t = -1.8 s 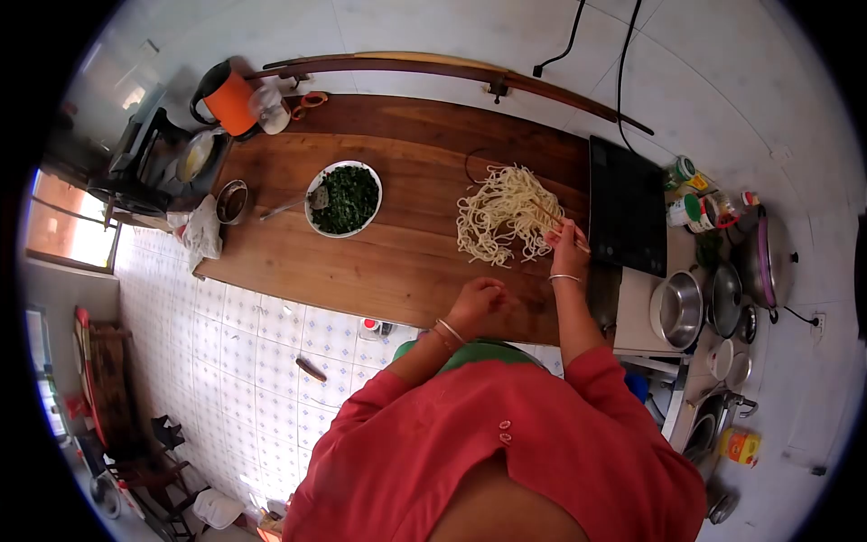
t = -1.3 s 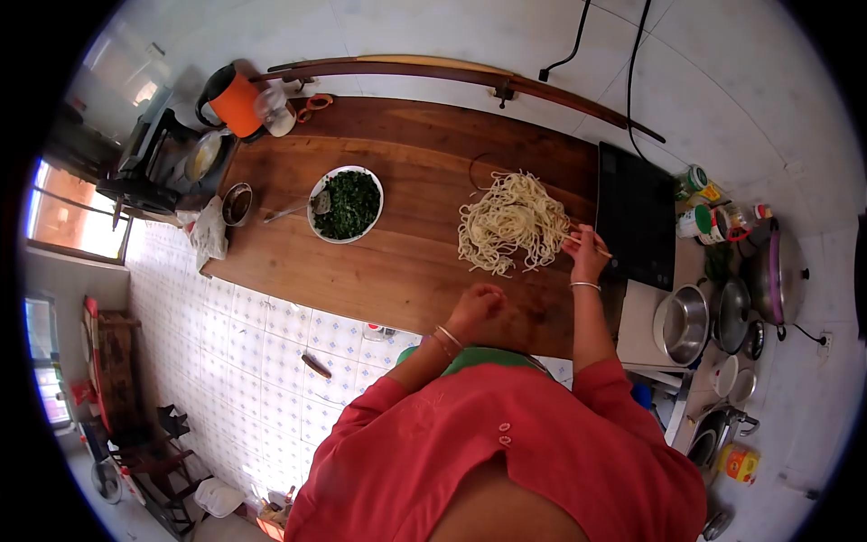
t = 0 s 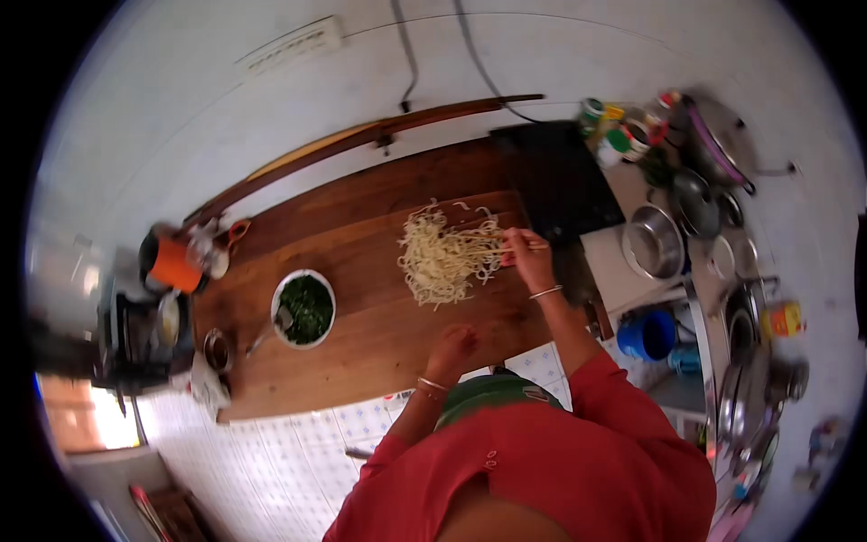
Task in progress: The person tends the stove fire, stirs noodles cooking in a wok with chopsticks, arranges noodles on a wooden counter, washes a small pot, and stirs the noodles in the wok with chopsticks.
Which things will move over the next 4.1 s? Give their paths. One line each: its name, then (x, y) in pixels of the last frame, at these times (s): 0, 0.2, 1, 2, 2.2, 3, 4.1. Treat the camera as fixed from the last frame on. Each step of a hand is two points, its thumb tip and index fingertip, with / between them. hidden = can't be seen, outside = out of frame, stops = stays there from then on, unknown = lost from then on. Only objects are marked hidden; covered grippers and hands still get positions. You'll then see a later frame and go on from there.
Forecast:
pair of wooden chopsticks: (515, 248) (508, 307) (665, 535) outside outside outside hidden
left hand: (465, 331)/(470, 328) (481, 327)/(493, 331) (661, 536)/outside outside outside outside outside
right hand: (514, 231)/(505, 238) (518, 298)/(505, 296) (666, 541)/(667, 533) outside outside outside outside

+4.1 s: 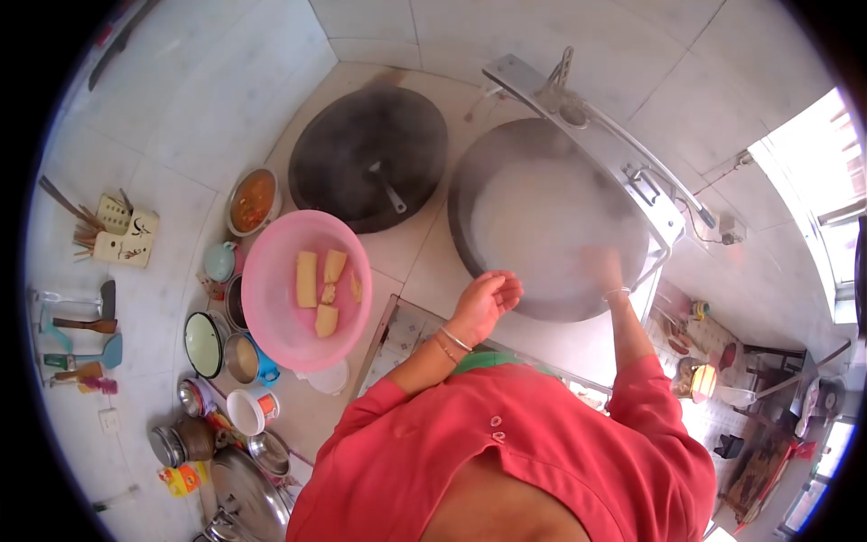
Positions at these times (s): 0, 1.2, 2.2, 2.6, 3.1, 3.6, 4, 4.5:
pair of wooden chopsticks: hidden hidden (600, 233) (596, 248) (588, 274) (614, 288) (566, 287) (596, 206)
left hand: (501, 277)/(510, 276) (497, 285)/(506, 285) (518, 297)/(524, 296) (520, 309)/(526, 307) (510, 338)/(517, 335) (519, 339)/(525, 336) (545, 322)/(549, 318) (532, 339)/(535, 334)
right hand: (584, 260)/(583, 257) (595, 214)/(595, 214) (595, 226)/(596, 228) (541, 227)/(544, 223) (600, 271)/(594, 270) (624, 283)/(615, 280) (567, 277)/(562, 275) (592, 195)/(589, 197)

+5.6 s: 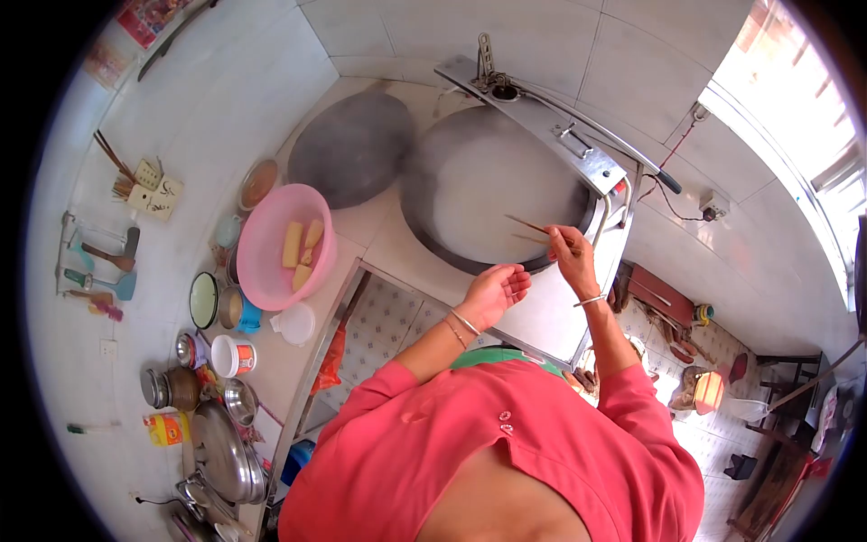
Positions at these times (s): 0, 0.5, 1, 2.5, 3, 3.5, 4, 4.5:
pair of wooden chopsticks: (538, 233) (547, 248) (579, 241) (248, 398) (291, 322) (294, 299) (323, 278) (316, 273)
small steel saucepan with black handle: (233, 267) (233, 267) (233, 267) (233, 267) (233, 267) (233, 267) (231, 261) (209, 224)
left hand: (510, 266)/(521, 268) (542, 250)/(561, 258) (582, 257)/(593, 268) (281, 465)/(283, 462) (268, 408)/(271, 405) (258, 304)/(263, 302) (239, 280)/(242, 284) (215, 267)/(217, 274)
right hand: (553, 231)/(549, 232) (553, 271)/(553, 258) (595, 275)/(593, 263) (252, 383)/(251, 389) (311, 313)/(304, 317) (306, 281)/(305, 286) (342, 273)/(335, 274) (336, 272)/(332, 273)

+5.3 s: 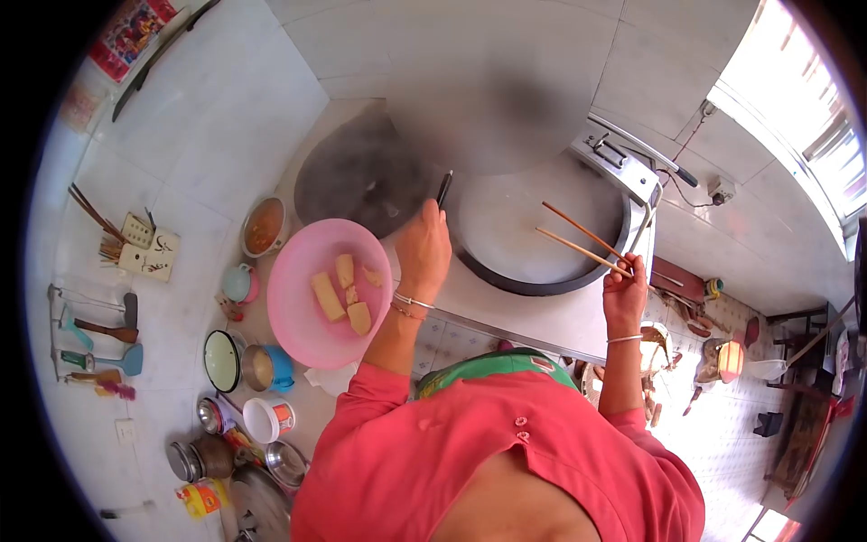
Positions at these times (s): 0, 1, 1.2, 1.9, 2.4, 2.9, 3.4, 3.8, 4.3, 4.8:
pair of wooden chopsticks: (588, 243) (527, 204) (524, 234) (531, 231) (552, 275) (285, 502) outside outside stops
small steel saucepan with black handle: hidden (460, 178) (466, 183) (458, 218) (355, 420) outside outside outside outside outside
batch of boiling noodles: hidden hidden hidden (518, 235) (511, 266) hidden hidden hidden hidden hidden
left hand: (444, 216)/(437, 217) (459, 249)/(449, 250) (463, 252)/(455, 254) (466, 292)/(461, 300) (404, 471)/(410, 473) outside outside outside outside outside
right hand: (641, 257)/(630, 256) (524, 194)/(523, 203) (520, 220)/(520, 226) (542, 207)/(544, 214) (568, 265)/(563, 262) (290, 504)/(286, 494) outside outside stops

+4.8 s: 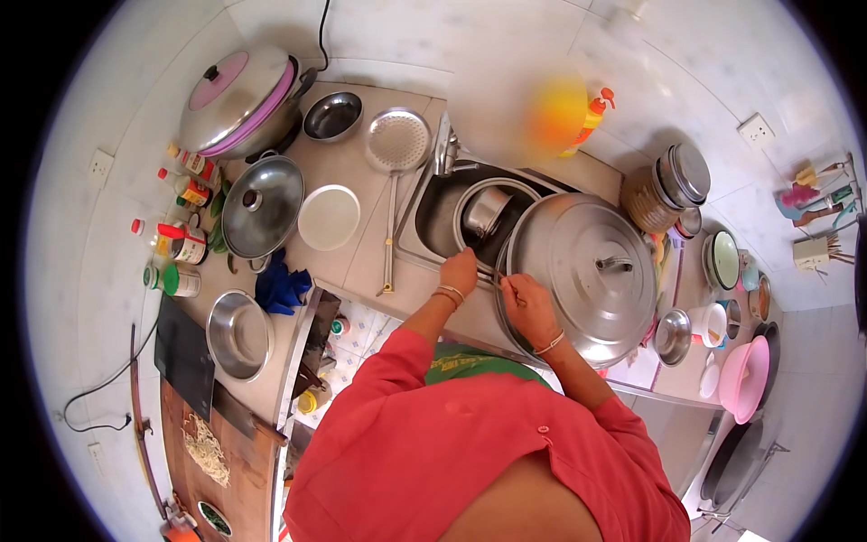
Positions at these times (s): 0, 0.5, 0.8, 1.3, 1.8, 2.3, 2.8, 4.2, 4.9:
pair of wooden chopsticks: (501, 282) (507, 280) (510, 280) (538, 274) (690, 380) (722, 500) (739, 508) (728, 476) (731, 477)
small steel saucepan with black handle: (486, 213) (487, 213) (478, 204) (489, 222) (662, 305) (740, 453) (761, 474) (777, 451) (774, 456)
batch of boiling noodles: hidden hidden hidden hidden hidden hidden (757, 497) (728, 459) (730, 458)
left hand: (469, 262)/(466, 260) (466, 258)/(462, 264) (452, 257)/(446, 269) (447, 295)/(448, 300) (596, 376)/(595, 378) (707, 470)/(702, 472) (745, 477)/(741, 478) (763, 463)/(760, 464) (760, 467)/(756, 469)
right hand: (507, 284)/(510, 286) (510, 278)/(513, 280) (515, 277)/(516, 278) (553, 272)/(548, 274) (704, 385)/(691, 376) (723, 508)/(721, 500) (737, 520)/(737, 513) (734, 474)/(730, 474) (738, 476)/(733, 477)

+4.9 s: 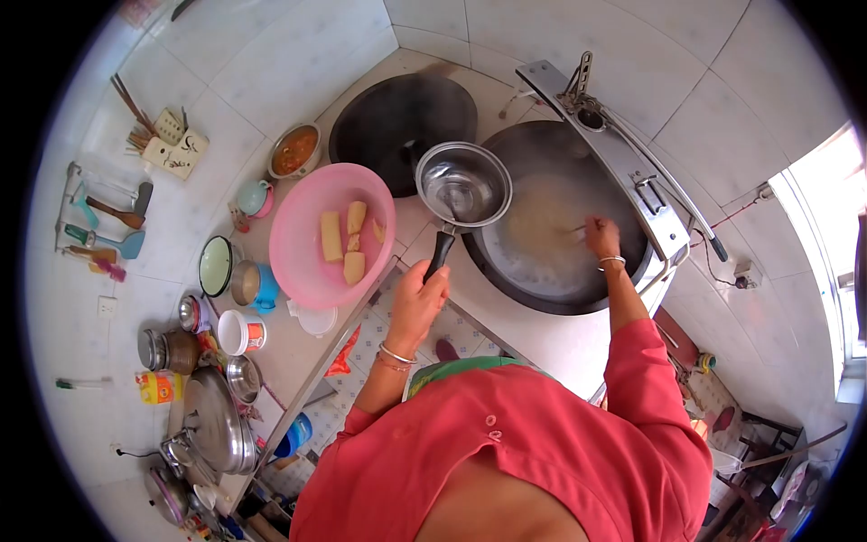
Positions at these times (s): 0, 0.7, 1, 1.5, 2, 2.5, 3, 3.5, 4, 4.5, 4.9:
pair of wooden chopsticks: (578, 234) (565, 246) (589, 244) (596, 242) (528, 221) (325, 340) (267, 382) (264, 377) (292, 360) (555, 241) (575, 230)
small steel saucepan with black handle: (463, 186) (460, 200) (462, 202) (480, 203) (436, 230) (305, 338) (269, 370) (269, 355) stops
batch of boiling noodles: (545, 221) (541, 229) (535, 237) stops
left hand: (446, 269)/(446, 281) (443, 288)/(442, 300) (446, 291)/(446, 301) (464, 290)/(461, 304) (435, 334)/(439, 344) (313, 421)/(320, 424) (278, 428)/(284, 431) (275, 411)/(276, 410) (287, 382)/(288, 376) (429, 317)/(436, 313) (474, 301)/(480, 298)
right hand: (588, 216)/(587, 223) (586, 227)/(580, 234) (612, 233)/(603, 236) (630, 242)/(617, 240) (594, 222)/(570, 216) (343, 319)/(337, 325) (272, 362)/(273, 367) (271, 357)/(272, 363) (317, 335)/(311, 343) (599, 244)/(582, 241) (581, 215)/(578, 219)

